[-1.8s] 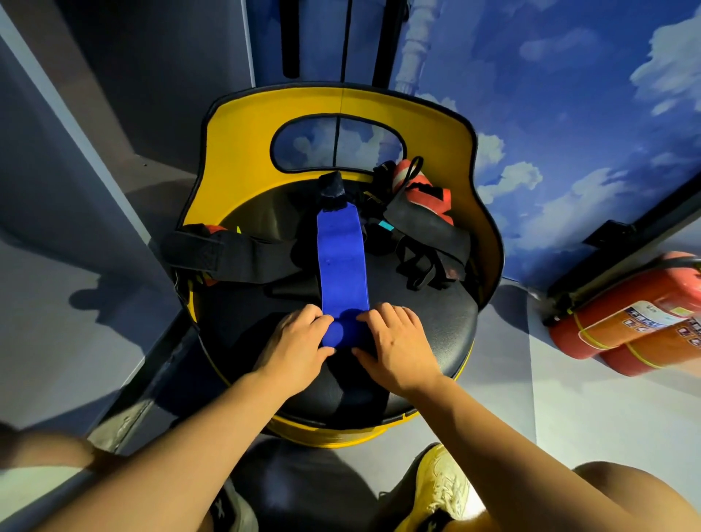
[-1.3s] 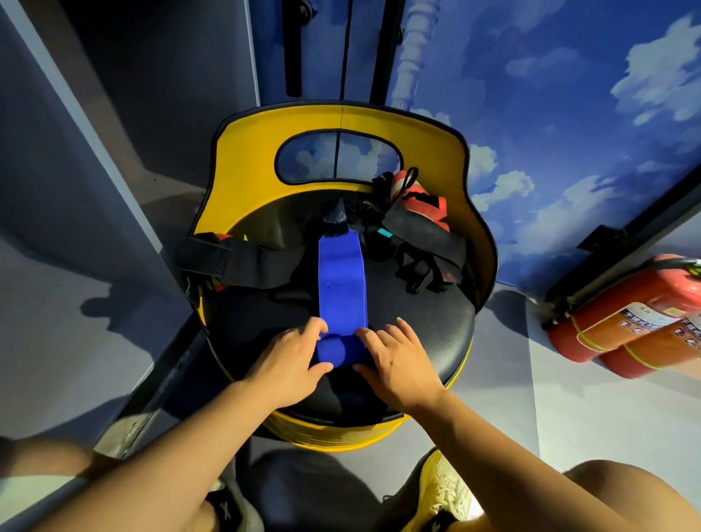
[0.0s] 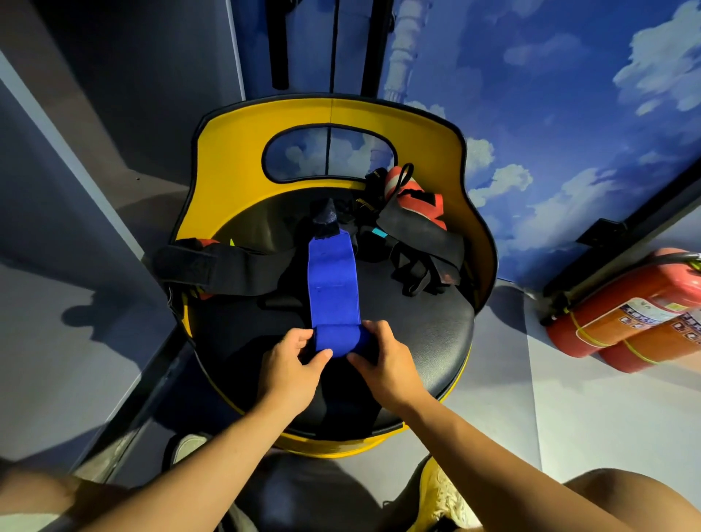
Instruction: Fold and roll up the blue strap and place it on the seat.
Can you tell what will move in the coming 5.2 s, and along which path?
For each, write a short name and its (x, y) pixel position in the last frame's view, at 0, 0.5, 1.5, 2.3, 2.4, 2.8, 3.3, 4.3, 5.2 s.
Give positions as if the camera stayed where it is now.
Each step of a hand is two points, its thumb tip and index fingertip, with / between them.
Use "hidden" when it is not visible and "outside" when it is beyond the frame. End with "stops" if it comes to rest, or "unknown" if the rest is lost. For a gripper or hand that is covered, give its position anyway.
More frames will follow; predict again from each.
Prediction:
blue strap: (334, 287) (331, 287) (337, 295) (337, 298) (338, 297) (337, 296) (337, 303) (337, 316) (356, 277)
left hand: (327, 351)/(315, 331) (326, 352)/(315, 319) (333, 338)/(318, 320) (324, 334)/(311, 314) (323, 322)/(310, 312) (328, 335)/(312, 317) (328, 322)/(309, 317) (330, 334)/(316, 313) (344, 288)/(333, 261)
right hand: (350, 355)/(360, 327) (354, 354)/(358, 318) (350, 330)/(359, 328) (351, 342)/(361, 313) (350, 329)/(361, 318) (347, 322)/(360, 319) (350, 330)/(361, 317) (350, 353)/(362, 321) (370, 297)/(386, 266)

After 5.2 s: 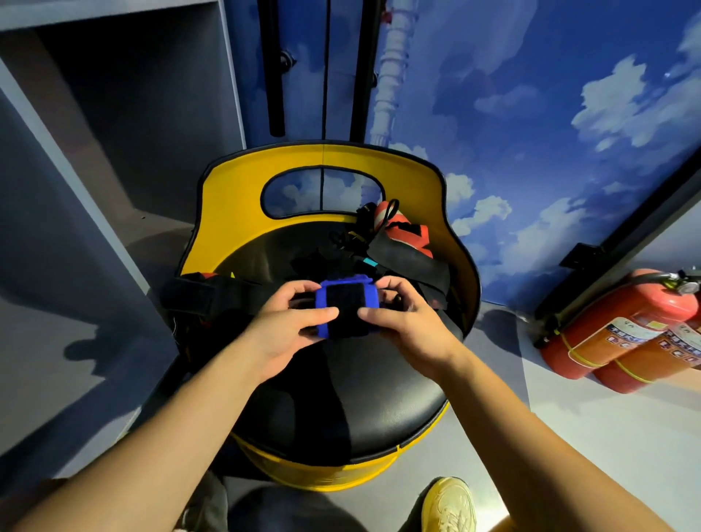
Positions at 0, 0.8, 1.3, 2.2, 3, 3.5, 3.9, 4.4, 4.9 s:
blue strap: (346, 304) (343, 266) (357, 275) (326, 255) (331, 253) (333, 250) (354, 267) (346, 268) (341, 275)
left hand: (335, 315)/(325, 290) (337, 295)/(325, 261) (346, 311)/(333, 273) (317, 271)/(303, 242) (312, 268)/(316, 253) (316, 262)/(317, 240) (332, 282)/(334, 247) (330, 270)/(327, 249) (331, 270)/(325, 251)
right hand: (359, 322)/(373, 293) (359, 283)/(364, 253) (378, 233)/(372, 238) (360, 259)/(346, 262) (346, 280)/(376, 281) (357, 265)/(364, 264) (352, 261)/(343, 265) (346, 264)/(350, 248) (351, 250)/(349, 244)

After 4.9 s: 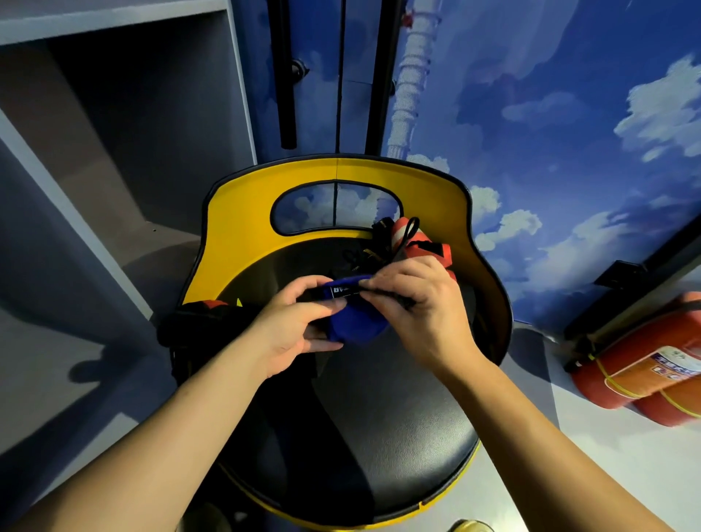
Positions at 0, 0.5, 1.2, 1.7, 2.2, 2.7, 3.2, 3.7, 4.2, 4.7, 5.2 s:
blue strap: (356, 313) (343, 295) (342, 275) (361, 277) (332, 261) (370, 291) (363, 351) (357, 370) (358, 347) (269, 267) (234, 268)
left hand: (345, 305)/(338, 282) (329, 286)/(325, 272) (359, 299)/(331, 265) (355, 294)/(340, 269) (347, 300)/(316, 243) (349, 291)/(334, 281) (350, 378)/(354, 335) (340, 395)/(344, 361) (345, 367)/(344, 323) (265, 288)/(256, 259) (238, 281)/(227, 271)
right hand: (369, 287)/(366, 280) (365, 308)/(356, 294) (361, 308)/(360, 274) (383, 282)/(385, 252) (386, 272)/(378, 284) (377, 305)/(375, 287) (359, 396)/(377, 338) (366, 407)/(371, 356) (367, 379)/(372, 327) (284, 293)/(294, 254) (254, 292)/(259, 259)

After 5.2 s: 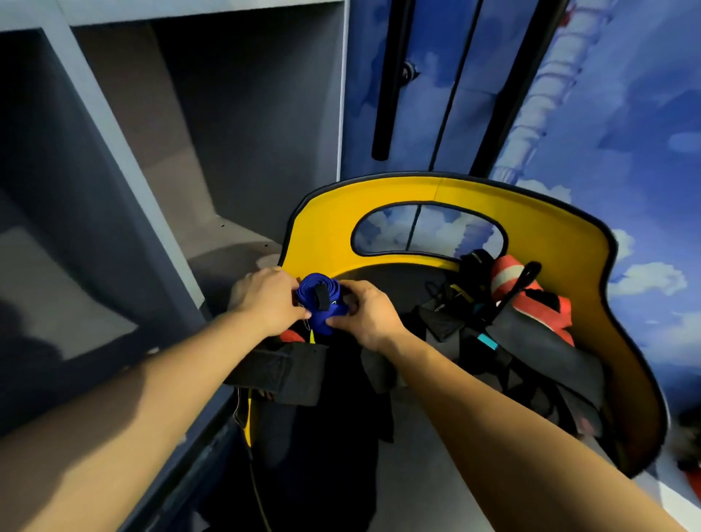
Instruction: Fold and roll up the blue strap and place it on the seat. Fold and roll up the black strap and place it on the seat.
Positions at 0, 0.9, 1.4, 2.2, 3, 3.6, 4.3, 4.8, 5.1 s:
blue strap: (320, 302) (324, 336) stops
black strap with yellow lettering: (301, 373) (311, 379) (377, 353) outside outside outside (360, 486) (387, 465) (392, 440)
black strap with yellow lettering: (440, 327) (440, 327) (440, 327) (440, 327) (440, 327) (440, 327) (440, 327) (436, 338) (478, 326)
left hand: (313, 308)/(301, 293) (289, 364)/(281, 337) (353, 276)/(361, 296) outside (507, 424)/(492, 416) (455, 475)/(451, 471) (336, 420)/(314, 402) (358, 382)/(364, 375) (365, 356)/(348, 313)
right hand: (328, 323)/(337, 284) (334, 390)/(334, 347) (394, 328)/(388, 318) unknown

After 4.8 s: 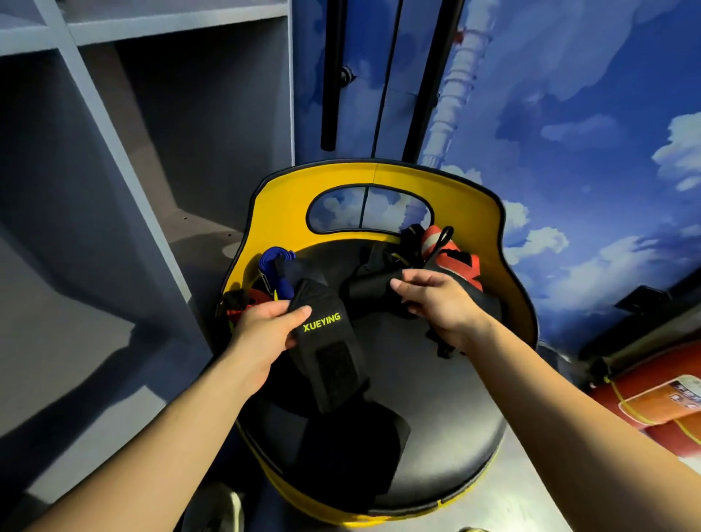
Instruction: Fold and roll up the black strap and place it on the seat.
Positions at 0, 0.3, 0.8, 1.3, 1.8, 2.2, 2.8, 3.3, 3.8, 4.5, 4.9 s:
black strap with yellow lettering: (334, 367) (335, 345) (331, 309) (359, 292) (359, 279) (365, 313) (401, 316) (419, 296) (442, 238) (420, 186) (385, 161)
black strap with yellow lettering: (375, 289) (403, 271) (420, 214) (443, 171) (446, 213) (457, 313) (465, 367) (498, 362) (544, 343) (559, 313) (556, 298)
left hand: (311, 313)/(315, 308) (314, 290)/(300, 260) (358, 241)/(370, 223) (427, 202)/(421, 194) (484, 75)/(450, 89) (515, 100)/(497, 138) (476, 127)/(464, 158) (476, 125)/(460, 152) (403, 155)/(423, 122) (304, 122)/(316, 83) (251, 109)/(250, 69)
right hand: (388, 285)/(389, 282) (430, 238)/(440, 246) (477, 118)/(468, 115) (535, 8)/(532, 12) (591, 123)/(576, 151) (465, 296)/(426, 246) (472, 310)/(448, 312) (492, 322)/(499, 326) (597, 272)/(566, 270) (640, 185)/(631, 189) (652, 166)/(650, 182)

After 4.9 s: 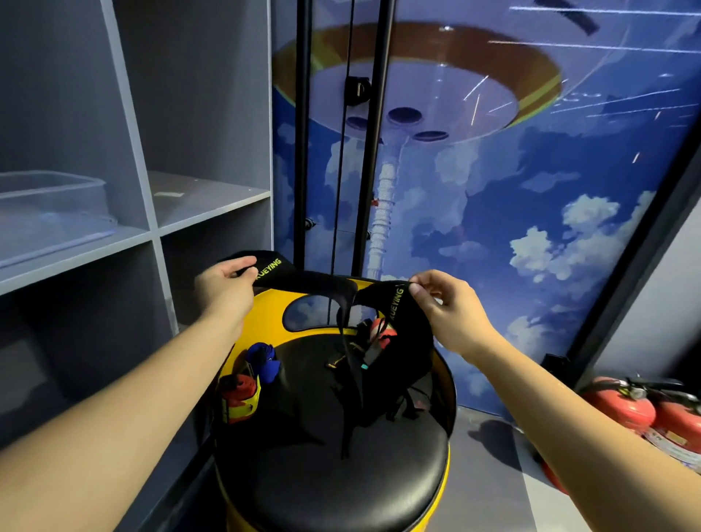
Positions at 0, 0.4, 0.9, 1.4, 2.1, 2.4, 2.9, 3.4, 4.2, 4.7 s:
black strap with yellow lettering: (318, 285) (320, 285) (311, 281) (276, 291) (357, 339) (353, 349) (350, 343) (356, 344) (354, 347) (355, 339)
black strap with yellow lettering: (403, 346) (420, 329) (408, 342) (418, 319) (406, 330) (399, 317) (376, 328) (375, 328) (369, 332) (363, 328)
left hand: (253, 268)/(254, 252) (250, 271)/(248, 257) (237, 271)/(234, 257) (266, 271)/(269, 259) (347, 290)/(348, 268) (347, 299)/(348, 279) (347, 286)/(345, 268) (345, 288)/(360, 276) (350, 278)/(351, 273) (353, 270)/(359, 251)
right hand: (412, 284)/(410, 291) (420, 283)/(417, 290) (421, 282)/(418, 290) (429, 281)/(423, 289) (407, 267)/(415, 260) (405, 262)/(403, 238) (385, 271)/(396, 262) (388, 269)/(385, 270) (386, 270)/(387, 271) (359, 262)/(369, 246)

